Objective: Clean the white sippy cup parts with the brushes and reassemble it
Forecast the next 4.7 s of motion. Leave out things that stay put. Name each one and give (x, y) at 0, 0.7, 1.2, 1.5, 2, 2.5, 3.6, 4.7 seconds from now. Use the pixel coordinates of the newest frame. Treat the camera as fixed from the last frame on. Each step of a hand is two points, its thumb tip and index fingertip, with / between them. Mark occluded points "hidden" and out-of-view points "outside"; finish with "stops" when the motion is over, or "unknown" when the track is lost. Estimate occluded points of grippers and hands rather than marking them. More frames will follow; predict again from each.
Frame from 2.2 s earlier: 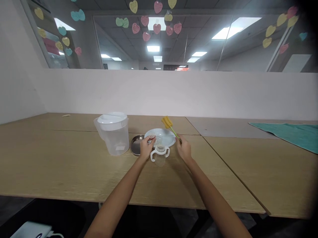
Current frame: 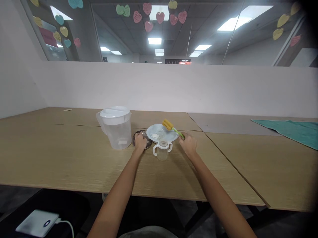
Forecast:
yellow sponge brush with green handle: (172, 128) (173, 133) (167, 134) (166, 134) (167, 133) (165, 132) (161, 134) (160, 133)
clear plastic dome cap: (161, 134) (161, 134) (158, 134) (156, 134) (153, 135) (150, 131) (147, 131) (144, 132)
left hand: (143, 138)/(144, 132) (148, 135)/(152, 132) (152, 135)/(154, 134) (153, 133)/(154, 132) (154, 134)/(155, 135) (152, 133)/(151, 126) (148, 134)/(149, 126) (145, 130)/(142, 125)
right hand: (181, 136)/(180, 135) (182, 139)/(178, 136) (177, 139)/(172, 136) (177, 140)/(172, 136) (177, 139)/(173, 135) (176, 138)/(172, 134) (176, 138)/(169, 136) (176, 139)/(168, 136)

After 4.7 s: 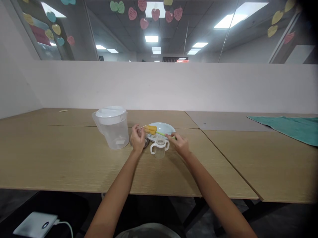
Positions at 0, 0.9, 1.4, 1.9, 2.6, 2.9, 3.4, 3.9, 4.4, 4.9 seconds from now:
yellow sponge brush with green handle: (157, 132) (163, 128) (165, 129) (169, 127) (163, 128) (163, 130) (166, 130) stops
clear straw with white weight: hidden hidden hidden (158, 135) (147, 132) (142, 137) (143, 139) hidden hidden hidden
left hand: (143, 129)/(139, 125) (139, 139)/(143, 132) (141, 135)/(144, 134) (161, 137)/(160, 136) (151, 128)/(150, 124) (139, 130)/(143, 127) (140, 138)/(142, 136) (146, 136)/(149, 132) (158, 139)/(159, 139) (158, 137)/(158, 138)
right hand: (173, 137)/(165, 135) (175, 135)/(170, 131) (176, 135)/(172, 131) (180, 134)/(177, 130) (175, 135)/(171, 131) (175, 136)/(172, 133) stops

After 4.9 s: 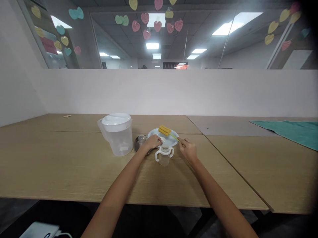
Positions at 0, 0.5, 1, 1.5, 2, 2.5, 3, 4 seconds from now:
white screw collar ring: (162, 139) (161, 138) (148, 138) (143, 136) (146, 141) (144, 143) (144, 145) (142, 146)
left hand: (162, 143)/(162, 143) (161, 141)/(162, 141) (147, 141)/(149, 141) (144, 140)/(142, 131) (146, 143)/(147, 137) (145, 144)/(142, 135) (146, 146)/(142, 140) (171, 159)/(170, 148)

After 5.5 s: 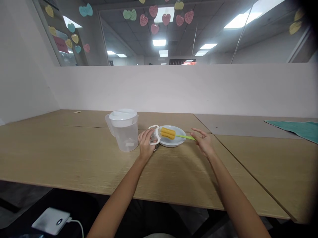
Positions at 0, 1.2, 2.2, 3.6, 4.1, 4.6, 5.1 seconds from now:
yellow sponge brush with green handle: (175, 136) (175, 139) (191, 130) hidden (184, 140) stops
clear sippy cup with white handles: (153, 136) (158, 138) (153, 136) (171, 149) stops
left hand: (155, 138)/(155, 131) (157, 140)/(162, 134) (155, 137)/(153, 130) (174, 156)/(170, 143) (153, 138)/(153, 140) (156, 143)/(154, 146) (155, 140)/(153, 144)
right hand: (191, 133)/(191, 129) (190, 135)/(191, 134) (201, 134)/(205, 139) unknown

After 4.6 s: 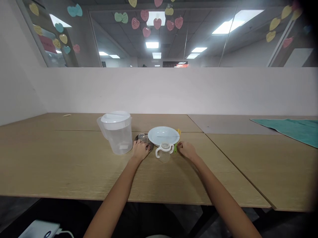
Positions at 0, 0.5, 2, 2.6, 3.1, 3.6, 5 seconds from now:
clear silicone spout: hidden hidden (149, 139) (147, 140) (146, 141) (156, 140) (155, 139)
thin wire straw brush: (164, 137) (164, 137) (164, 137) (164, 137) (164, 137) (164, 137) (161, 130)
left hand: (150, 145)/(148, 148) (150, 142)/(148, 146) (145, 137)/(147, 135) (149, 139)/(151, 136) (151, 139)/(153, 136) (157, 140)/(159, 139) (155, 140)/(156, 141)
right hand: (180, 146)/(178, 147) (180, 146)/(178, 146) (180, 146)/(179, 146) (181, 145)/(179, 146) (181, 145)/(180, 146) (180, 139)/(179, 139) (164, 115)/(164, 129)

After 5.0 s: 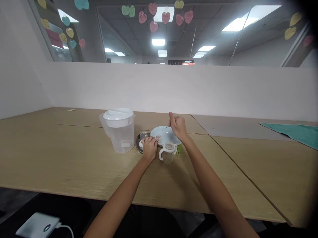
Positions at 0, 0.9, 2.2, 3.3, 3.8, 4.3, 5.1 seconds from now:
right hand: (169, 114)/(169, 129) (163, 117)/(167, 130) unknown

